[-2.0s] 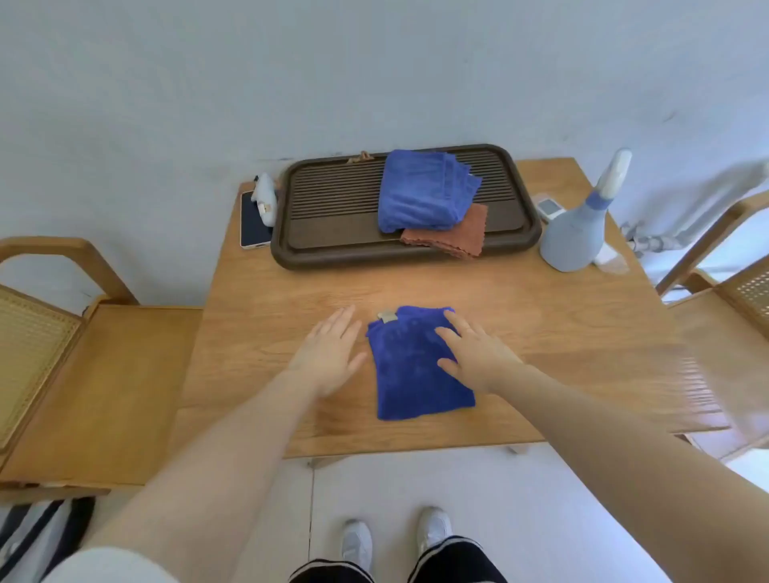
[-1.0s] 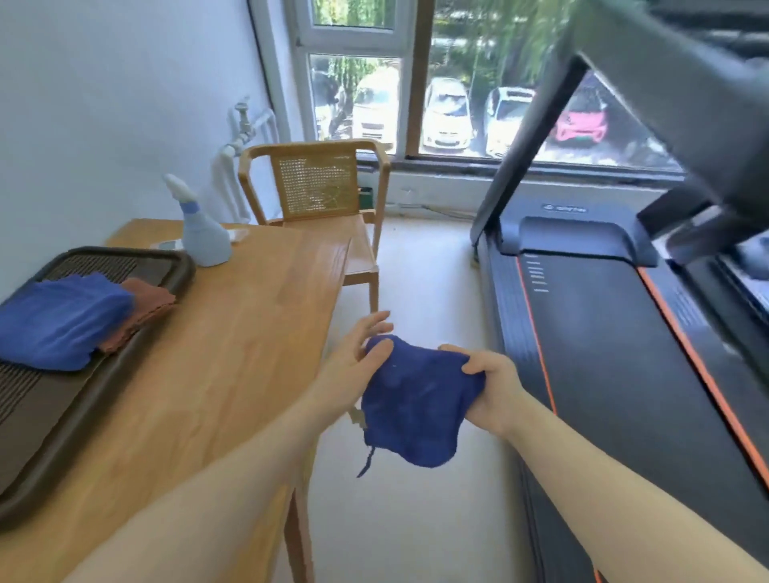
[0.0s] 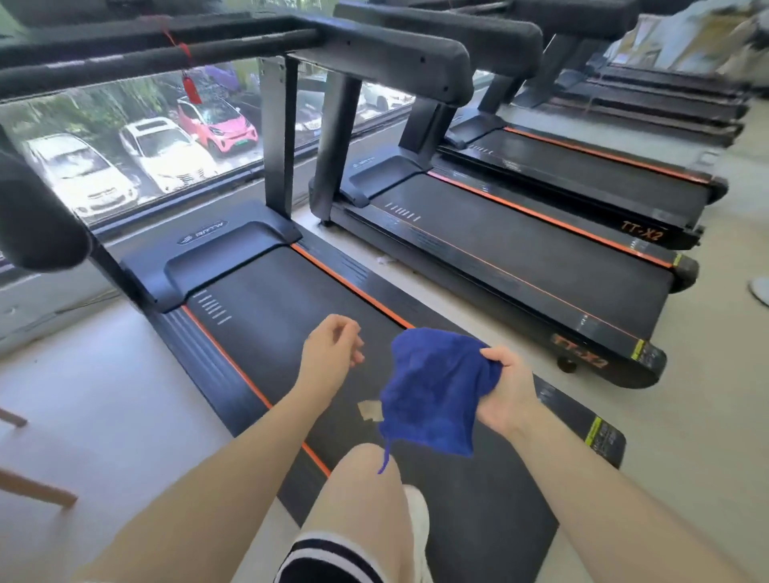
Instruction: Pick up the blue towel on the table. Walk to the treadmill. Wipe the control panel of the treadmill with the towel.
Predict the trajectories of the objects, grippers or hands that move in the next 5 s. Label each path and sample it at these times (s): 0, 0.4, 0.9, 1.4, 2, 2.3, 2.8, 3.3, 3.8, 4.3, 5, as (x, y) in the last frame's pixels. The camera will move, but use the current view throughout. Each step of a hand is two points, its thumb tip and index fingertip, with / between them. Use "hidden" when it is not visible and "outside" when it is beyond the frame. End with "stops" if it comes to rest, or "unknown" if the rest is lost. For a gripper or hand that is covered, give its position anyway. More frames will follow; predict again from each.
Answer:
dark blue towel: (435, 388) (420, 218) (365, 39) (251, 8) outside outside outside (34, 13) outside outside outside
left hand: (350, 326)/(358, 339) (397, 183)/(407, 188) (350, 18)/(344, 13) outside outside outside outside outside outside outside outside
right hand: (476, 354)/(455, 350) (430, 191)/(410, 201) (360, 7)/(351, 6) outside outside outside outside (38, 29)/(14, 26) outside outside outside

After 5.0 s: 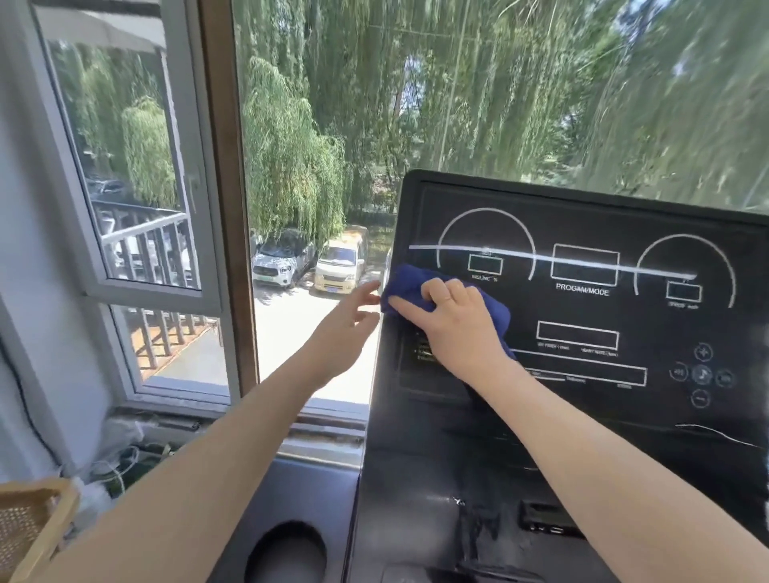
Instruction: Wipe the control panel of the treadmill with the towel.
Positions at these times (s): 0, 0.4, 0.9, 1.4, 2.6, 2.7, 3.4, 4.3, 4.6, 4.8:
dark blue towel: (439, 298) (444, 238) (464, 191) (532, 209) (498, 352) (451, 406) (448, 372) (532, 367) (588, 322) (545, 357)
left hand: (376, 309)/(379, 277) (402, 272)/(404, 238) (398, 270)/(394, 233) (399, 272)/(393, 239) (374, 428)/(376, 378) (372, 428)/(373, 378) (374, 424)/(378, 369) (499, 396)/(405, 348) (503, 396)/(407, 345) (501, 398)/(409, 344)
right hand: (434, 313)/(400, 292) (436, 266)/(415, 230) (456, 215)/(441, 180) (523, 222)/(517, 186) (493, 387)/(467, 351) (447, 435)/(411, 404) (453, 417)/(432, 371) (523, 411)/(509, 364) (586, 353)/(569, 316) (540, 389)/(518, 354)

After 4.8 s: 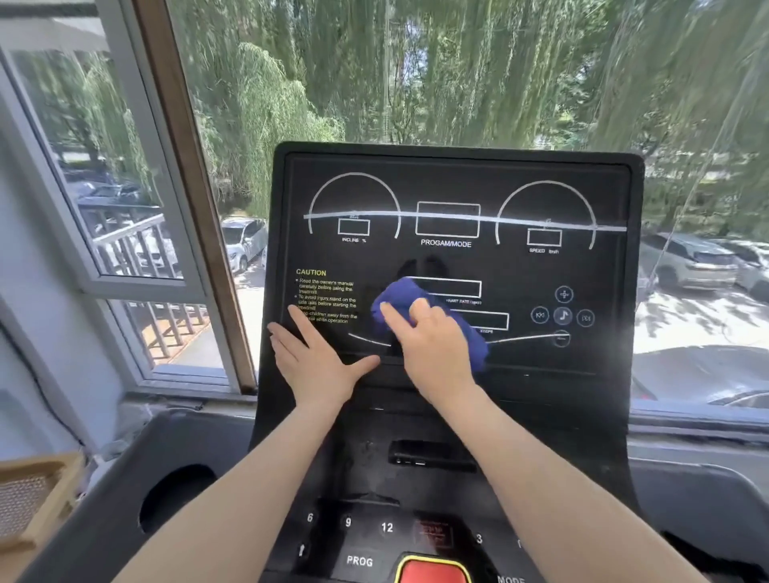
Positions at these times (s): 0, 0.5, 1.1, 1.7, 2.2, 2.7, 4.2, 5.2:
dark blue towel: (417, 310) (393, 300) (368, 281) (374, 237) (378, 220) (414, 193) (539, 183) (566, 290)
left hand: (376, 350)/(285, 306) (374, 351)/(286, 303) (342, 310)/(280, 241) (308, 291)/(276, 239) (318, 287)/(273, 237) (400, 284)/(356, 212) (481, 308)/(436, 229) (501, 318)/(445, 232)
right hand: (413, 339)/(391, 309) (383, 325)/(373, 295) (362, 303)/(340, 276) (373, 271)/(352, 228) (385, 249)/(361, 215) (410, 223)/(391, 182) (529, 209)/(531, 160) (583, 313)/(549, 287)

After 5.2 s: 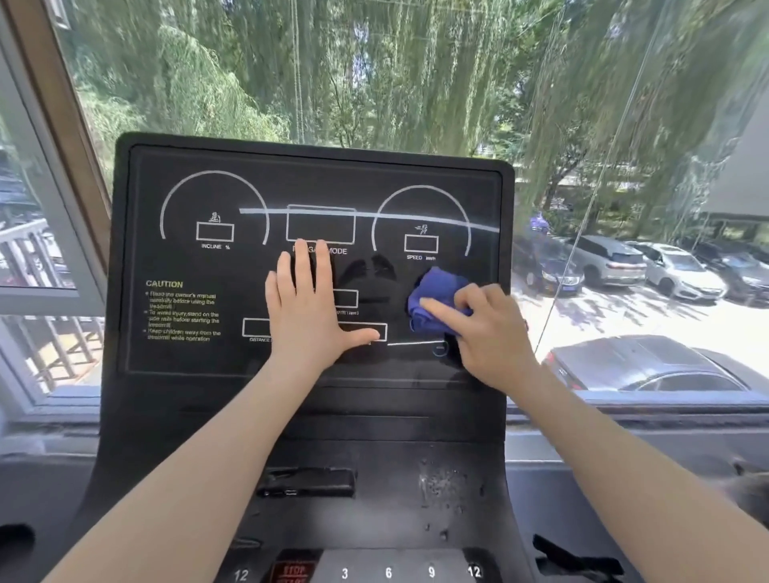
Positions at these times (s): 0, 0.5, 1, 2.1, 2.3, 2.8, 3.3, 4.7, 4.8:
dark blue towel: (445, 298) (422, 282) (394, 261) (360, 288) (269, 337) (230, 356) (199, 393) (281, 446) (227, 447)
left hand: (380, 328)/(316, 238) (371, 320)/(320, 238) (299, 314)/(275, 251) (221, 320)/(229, 260) (196, 338)/(212, 284) (134, 362)/(101, 304) (119, 393)/(98, 329) (115, 413)/(117, 364) (122, 417)/(115, 368)
right hand: (461, 321)/(429, 295) (426, 321)/(410, 273) (389, 304)/(381, 254) (352, 328)/(349, 274) (279, 375)/(254, 331) (247, 401)/(225, 355) (194, 419)/(164, 402) (261, 470)/(246, 452) (220, 475)/(200, 463)

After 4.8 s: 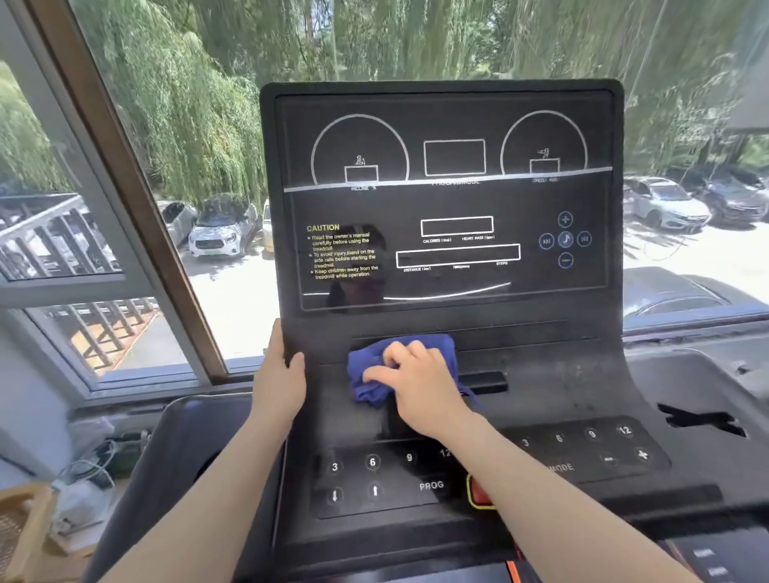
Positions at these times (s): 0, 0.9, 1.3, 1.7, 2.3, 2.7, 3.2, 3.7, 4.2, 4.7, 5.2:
dark blue towel: (399, 363) (545, 344) (427, 344) (448, 332) (477, 328) (605, 326) (573, 348) (583, 368) (551, 385) (505, 364) (459, 374)
left hand: (298, 351)/(279, 312) (391, 386)/(358, 346) (395, 386)/(372, 337) (403, 407)/(386, 357) (444, 389)/(417, 335) (487, 385)/(474, 329) (447, 400)/(448, 338) (456, 393)/(469, 337) (451, 387)/(455, 332) (376, 426)/(359, 375) (324, 440)/(317, 408)
right hand: (404, 384)/(375, 380) (559, 361)/(528, 343) (440, 356)/(412, 346) (472, 358)/(444, 332) (504, 361)/(478, 330) (629, 362)/(608, 315) (598, 388)/(564, 347) (608, 382)/(571, 357) (576, 401)/(543, 363) (538, 379)/(498, 362) (476, 384)/(443, 376)

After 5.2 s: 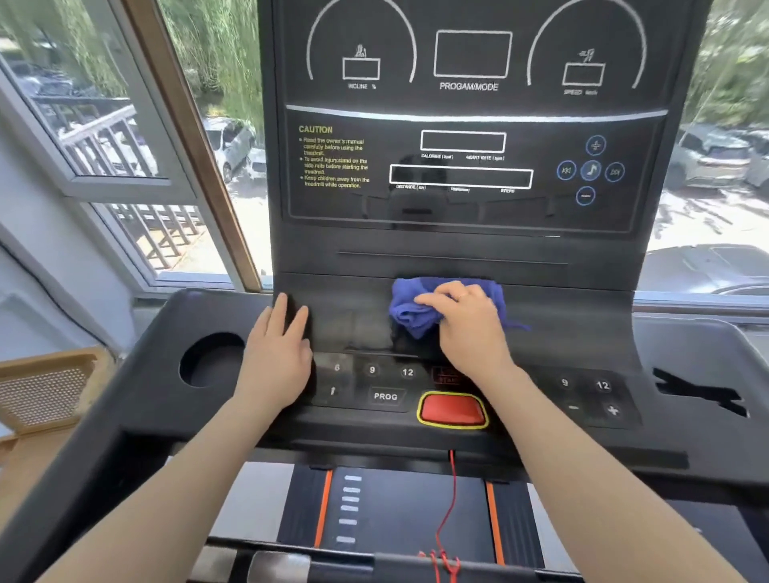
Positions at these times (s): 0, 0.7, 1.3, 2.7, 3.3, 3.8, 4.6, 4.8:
dark blue towel: (439, 303) (366, 302) (382, 311) (460, 343) (497, 307) (475, 297) (555, 364) (625, 349)
left hand: (299, 342)/(298, 314) (275, 339)/(299, 310) (273, 344)/(294, 308) (370, 355)/(372, 320) (385, 362)/(387, 329) (398, 362)/(396, 330) (466, 381)/(440, 351) (508, 398)/(453, 343)
right hand: (452, 315)/(424, 303) (385, 318)/(368, 295) (386, 327)/(388, 298) (462, 358)/(457, 335) (495, 325)/(485, 294) (485, 321)/(465, 288) (563, 377)/(549, 353) (634, 357)/(616, 335)

